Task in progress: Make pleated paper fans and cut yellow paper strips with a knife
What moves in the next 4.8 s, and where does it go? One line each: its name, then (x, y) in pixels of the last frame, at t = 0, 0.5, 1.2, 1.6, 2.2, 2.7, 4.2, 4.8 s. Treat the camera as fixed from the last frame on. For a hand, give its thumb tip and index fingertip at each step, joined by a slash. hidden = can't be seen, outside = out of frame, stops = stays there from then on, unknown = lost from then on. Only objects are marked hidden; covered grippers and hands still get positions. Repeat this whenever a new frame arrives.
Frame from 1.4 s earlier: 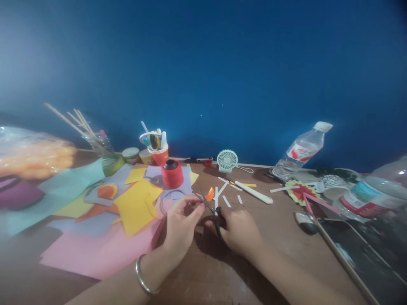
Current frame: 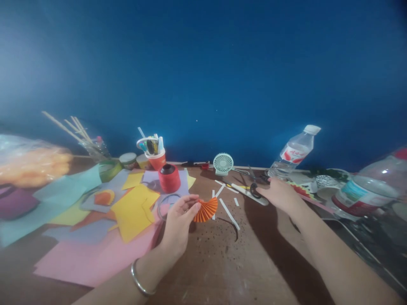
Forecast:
orange and yellow pleated paper fan: (205, 210) (210, 217) (216, 219) (212, 217) (210, 206) (210, 206) (206, 205) (211, 203)
left hand: (200, 203)/(197, 197) (206, 210)/(202, 203) (211, 215)/(211, 208) (207, 211)/(208, 206) (207, 209)/(203, 202) (197, 200)/(196, 199) (200, 208)/(198, 199) (195, 215)/(203, 207)
right hand: (258, 187)/(266, 184) (215, 205)/(213, 213) (219, 200)/(218, 205) (216, 204)/(215, 204) (217, 204)/(215, 202) (218, 202)/(216, 203) (224, 198)/(222, 202) (220, 206)/(220, 200)

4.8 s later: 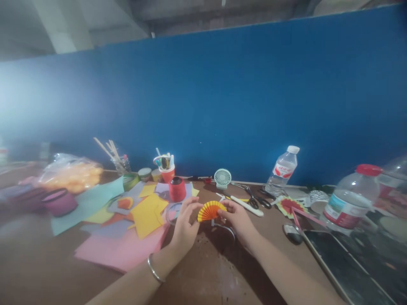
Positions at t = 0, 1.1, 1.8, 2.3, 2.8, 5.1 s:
orange and yellow pleated paper fan: (211, 211) (226, 197) (196, 199) stops
small yellow paper sheet: hidden hidden hidden hidden (152, 194) (219, 218)
left hand: (197, 218)/(204, 211) (196, 219)/(202, 216) (227, 273)/(231, 270) (144, 233)/(157, 209) (149, 198)/(152, 191) (144, 202)/(143, 201)
right hand: (217, 210)/(218, 207) (234, 199)/(236, 199) (223, 204)/(223, 202) (224, 209)/(223, 210) (222, 212)/(221, 213) (224, 214)/(222, 213)

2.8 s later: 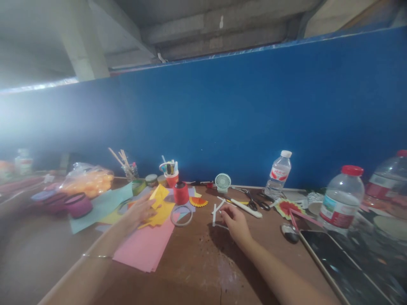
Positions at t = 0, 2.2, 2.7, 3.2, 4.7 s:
small yellow paper sheet: (159, 196) (219, 218) (220, 217) (231, 263) (211, 219)
orange paper sheet: (131, 217) (131, 217) hidden hidden (243, 251)
left hand: (156, 198)/(158, 193) (152, 204)/(151, 203) unknown
right hand: (222, 212)/(221, 213) (224, 214)/(222, 214) (224, 213)/(223, 212) (233, 246)/(229, 242) (230, 210)/(230, 213)

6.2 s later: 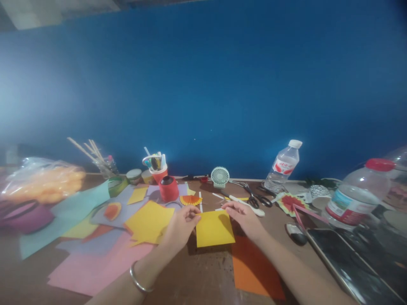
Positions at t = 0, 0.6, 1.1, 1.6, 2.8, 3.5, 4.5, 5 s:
small yellow paper sheet: (215, 229) (221, 248) (222, 259) (223, 264) (219, 264) stops
left hand: (200, 216)/(200, 215) (211, 272)/(214, 258) (211, 286)/(219, 269) (212, 302)/(216, 267) (208, 295)/(213, 255) (209, 292)/(211, 254) (212, 291)/(211, 257) (205, 269)/(205, 251)
right hand: (226, 209)/(223, 212) (229, 232)/(221, 233) (230, 243)/(215, 238) (221, 242)/(219, 245) (224, 248)/(217, 254) (219, 248)/(211, 244) (217, 248)/(212, 246) (218, 247)/(214, 249)

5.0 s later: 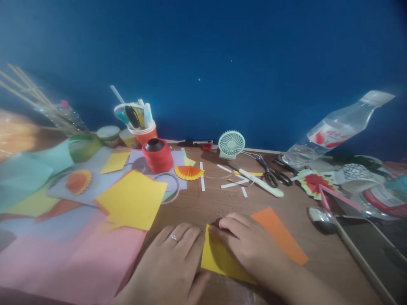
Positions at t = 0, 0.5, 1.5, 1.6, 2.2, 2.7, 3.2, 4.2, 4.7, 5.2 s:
small yellow paper sheet: (222, 255) (220, 257) (220, 256) (220, 255) (222, 253) (223, 253) (223, 255) (211, 234) (211, 235) (210, 255)
left hand: (205, 265)/(205, 239) (204, 251)/(212, 226) (204, 257)/(207, 229) (204, 256)/(207, 228) (202, 254)/(207, 228) (201, 254)/(206, 231) (198, 235)/(199, 236) (195, 214)/(206, 214) (191, 208)/(204, 216) (205, 238)/(209, 243)
right hand: (222, 235)/(216, 235) (222, 235)/(215, 235) (228, 233)/(230, 240) (230, 235)/(235, 241) (250, 252)/(250, 244) (244, 228)/(244, 229) (241, 231)/(239, 236) (232, 218)/(231, 204) (230, 222)/(229, 206) (219, 237)/(215, 247)

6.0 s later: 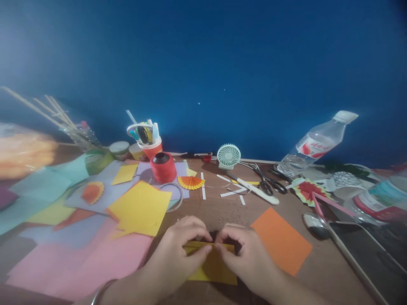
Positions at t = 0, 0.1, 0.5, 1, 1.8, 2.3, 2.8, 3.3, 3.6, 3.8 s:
small yellow paper sheet: (212, 263) (212, 266) (214, 248) (205, 256) (199, 231) (199, 232) (203, 238) (204, 239) (204, 240) (206, 243)
white-handled knife: (254, 190) (254, 190) (254, 190) (249, 186) (237, 223) (234, 218) (234, 223) (234, 226) (235, 227) (239, 232)
left hand: (204, 244)/(211, 246) (204, 244)/(208, 253) (190, 222)/(190, 226) (194, 230)/(194, 235) (196, 242)/(197, 217) (197, 244)/(197, 218) (198, 250)/(208, 219) (205, 257)/(216, 223) (207, 258)/(218, 224) (208, 266)/(222, 229)
right hand: (221, 246)/(219, 254) (219, 248)/(219, 256) (226, 233)/(226, 240) (261, 194)/(257, 191) (252, 221)/(242, 219) (249, 218)/(239, 215) (251, 225)/(239, 221) (251, 230)/(238, 226) (250, 231)/(240, 229) (254, 235)/(248, 238)

